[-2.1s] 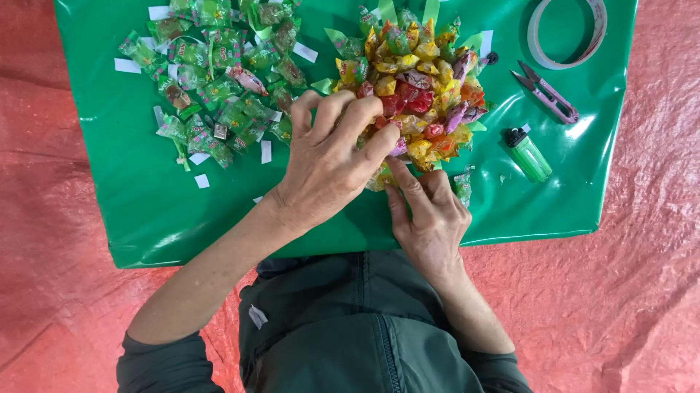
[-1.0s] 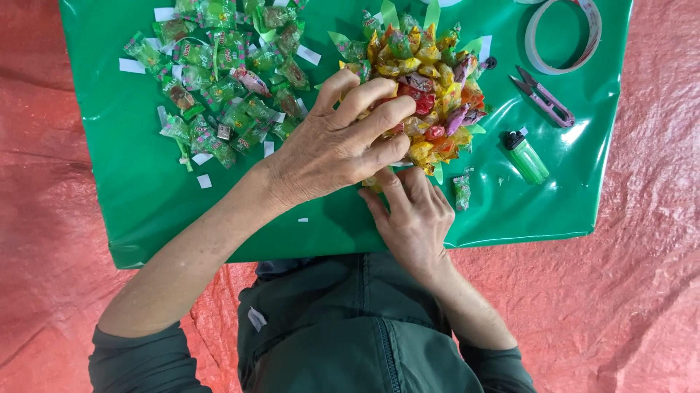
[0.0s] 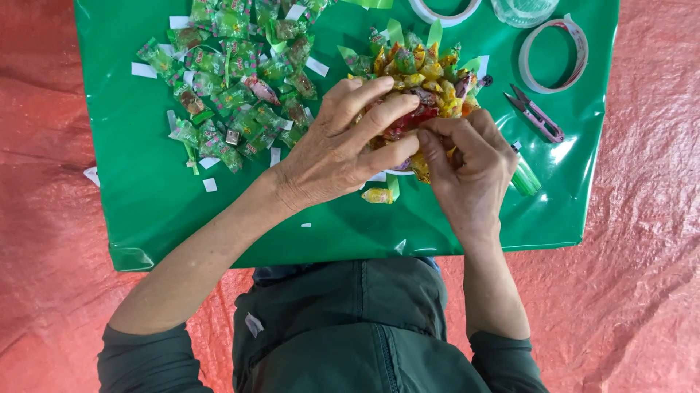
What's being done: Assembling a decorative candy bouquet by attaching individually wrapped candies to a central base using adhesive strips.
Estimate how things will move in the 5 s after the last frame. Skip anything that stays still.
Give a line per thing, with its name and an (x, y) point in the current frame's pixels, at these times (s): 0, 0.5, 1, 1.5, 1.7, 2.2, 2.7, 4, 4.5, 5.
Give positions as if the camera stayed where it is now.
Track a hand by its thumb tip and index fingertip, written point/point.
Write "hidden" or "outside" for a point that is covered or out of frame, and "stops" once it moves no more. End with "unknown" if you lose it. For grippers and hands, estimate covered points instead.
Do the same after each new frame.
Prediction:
purple wrapped candy: hidden hidden hidden (431, 152) (422, 150) (411, 151) (419, 141) (419, 141) (417, 143) (411, 143)
yellow wrapped candy: (407, 155) (423, 128) stops
left hand: (407, 147)/(419, 138) (406, 143)/(413, 141) (404, 145)/(420, 134) (403, 145)/(418, 131) (403, 147)/(420, 130) (402, 147)/(418, 127) (400, 152)/(422, 153) (407, 154)/(422, 147) (404, 153)/(417, 142) (350, 178)/(340, 167)
right hand: (423, 128)/(427, 126) (453, 152)/(447, 153) (391, 164)/(404, 161) (441, 154)/(450, 145) (432, 147)/(441, 142) (415, 139)/(427, 134) (452, 156)/(448, 172) (435, 166)/(445, 161) (411, 148)/(427, 137) (419, 145)/(427, 132)

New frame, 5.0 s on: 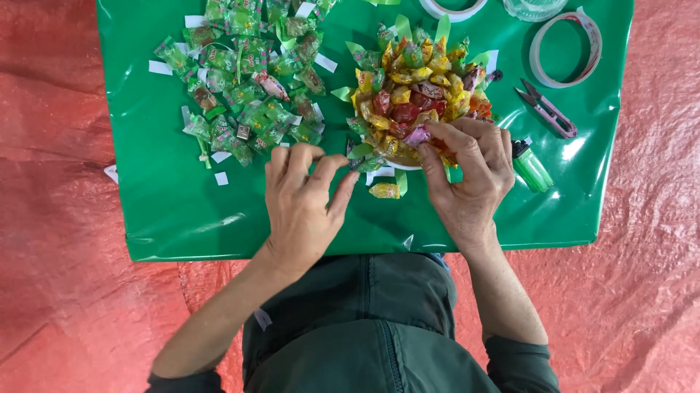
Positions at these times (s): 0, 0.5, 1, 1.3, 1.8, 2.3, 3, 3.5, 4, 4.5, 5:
purple wrapped candy: (416, 136) (420, 138) (424, 137) (426, 139) (425, 134) (425, 134) (425, 134) (425, 134) (425, 134) (425, 134) (428, 121)
yellow wrapped candy: (384, 190) (384, 190) (384, 190) (384, 190) (384, 190) (386, 192) (479, 141) (442, 114) (449, 117) stops
left hand: (356, 172)/(346, 161) (370, 171)/(354, 174) (372, 171)/(356, 170) (384, 143)/(407, 139) (410, 140)/(426, 129) (404, 135)/(430, 128) (405, 132)/(427, 128) (408, 137)/(431, 125) (408, 133)/(416, 131) (404, 133)/(416, 128) (399, 133)/(387, 135)
right hand: (424, 138)/(431, 125) (425, 139)/(429, 125) (425, 139)/(430, 126) (425, 137)/(431, 127) (439, 145)/(443, 148) (387, 193)/(399, 193) (485, 146)/(497, 140) (457, 113)/(462, 112) (378, 185)/(368, 185) (407, 176)/(407, 174) (394, 159)/(397, 162)

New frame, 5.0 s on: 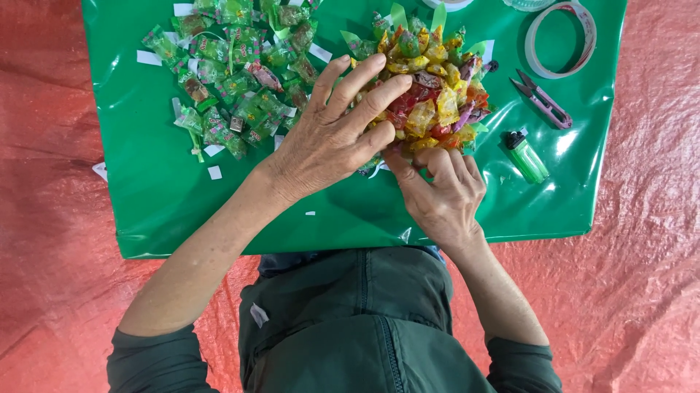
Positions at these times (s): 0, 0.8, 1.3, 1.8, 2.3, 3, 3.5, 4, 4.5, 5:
purple wrapped candy: (428, 106) (430, 91) (399, 65) (384, 73) stops
green wrapped candy: (465, 188) (465, 188) (465, 188) (465, 188) (465, 188) (465, 188) (472, 186) (485, 183) stops
left hand: (396, 123)/(383, 126) (394, 141)/(373, 94) (394, 144)/(367, 94) (398, 140)/(377, 86) (396, 140)/(384, 82) (387, 139)/(385, 84) (360, 108)/(357, 62) (355, 100)/(349, 54) (352, 101)/(343, 56) (351, 100)/(342, 57)
right hand: (391, 150)/(394, 152) (443, 85)/(456, 82) (402, 47)/(413, 52) (389, 55)/(394, 59) (444, 67)/(450, 59) (481, 199)/(509, 178) (456, 192)/(478, 181) (475, 191)/(488, 186) stops

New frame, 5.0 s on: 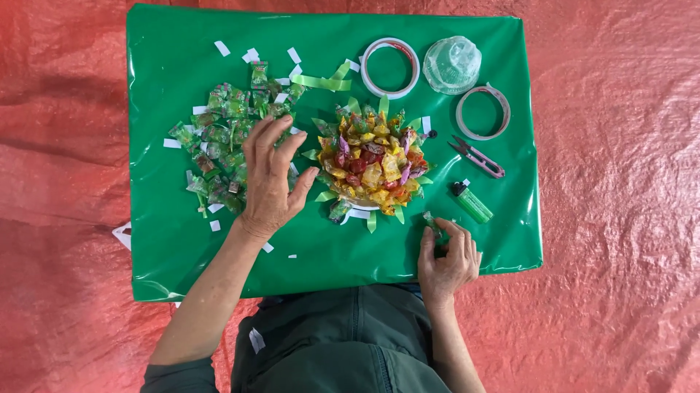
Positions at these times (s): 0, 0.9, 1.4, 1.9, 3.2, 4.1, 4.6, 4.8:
green wrapped candy: (431, 223) (443, 226) (443, 225) (438, 222) (461, 222) (392, 189) (398, 204) (403, 213)
left hand: (317, 163)/(305, 134) (313, 163)/(303, 135) (311, 164)/(301, 136) (313, 166)/(303, 136) (313, 162)/(309, 136) (385, 200)/(381, 173) (383, 205)/(390, 197) (390, 210)/(400, 208)
right hand: (431, 226)/(438, 223) (448, 234)/(450, 225) (447, 233)/(448, 226) (442, 229)/(447, 221) (464, 226)/(472, 224) (409, 202)/(422, 195) (413, 217)/(421, 204) (419, 220)/(425, 212)

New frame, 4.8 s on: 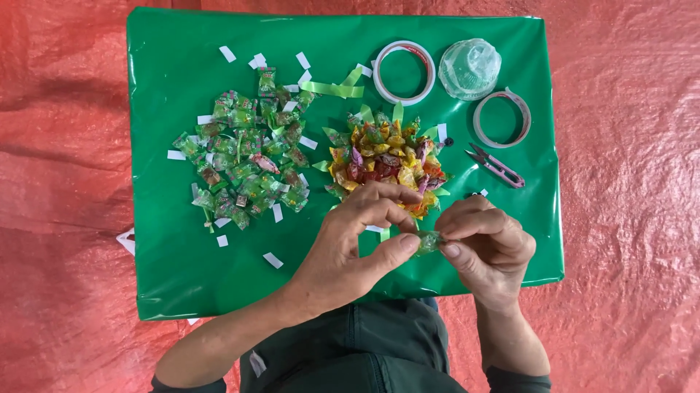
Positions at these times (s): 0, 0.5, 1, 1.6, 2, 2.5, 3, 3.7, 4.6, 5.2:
green wrapped candy: (427, 241) (426, 241) (428, 249) (442, 267) (448, 273) (452, 286) (451, 295) (451, 263) (441, 254) (404, 227)
left hand: (413, 239)/(421, 233) (419, 242)/(422, 238) (420, 249)/(423, 247) (435, 266)/(439, 264) (443, 272)/(446, 271) (450, 282)/(455, 279) (452, 292)/(457, 286) (446, 260)/(449, 259) (432, 250)/(440, 242) (402, 229)/(401, 217)
right hand: (441, 244)/(447, 236) (449, 238)/(446, 226) (435, 248)/(436, 236) (450, 268)/(452, 252) (457, 275)/(460, 257) (463, 284)/(463, 265) (465, 292)/(464, 273) (443, 293)/(447, 255) (433, 270)/(441, 251) (482, 217)/(495, 209)

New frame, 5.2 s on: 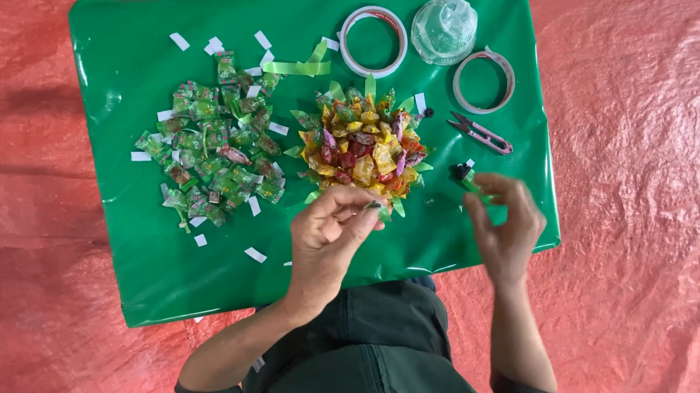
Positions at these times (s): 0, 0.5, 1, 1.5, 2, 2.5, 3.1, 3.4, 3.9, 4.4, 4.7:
green wrapped candy: (380, 211) (405, 214) (444, 216) (454, 200) (448, 188) (456, 187) (462, 188) (469, 189) (474, 194) (456, 193) (455, 195)
green lighter: (472, 183) (490, 199) (554, 221) (593, 187) (536, 166) (511, 189) (511, 184) (509, 191) (502, 189) (486, 172) (489, 177)
left hand: (377, 214)/(376, 201) (399, 209)/(397, 207) (453, 213)/(453, 210) (458, 213)/(456, 186) (443, 201)/(441, 172) (455, 196)/(459, 171) (459, 192)/(469, 170) (464, 196)/(476, 175) (469, 198)/(484, 178) (451, 208)/(451, 185) (450, 207)/(456, 178)
right hand: (466, 191)/(480, 181) (476, 207)/(488, 186) (453, 220)/(454, 221) (483, 192)/(481, 176) (510, 185)/(481, 165) (508, 181)/(449, 207) (517, 181)/(454, 204) (509, 181)/(467, 213) (516, 176)/(462, 195) (472, 166)/(476, 173) (469, 166)/(485, 155)

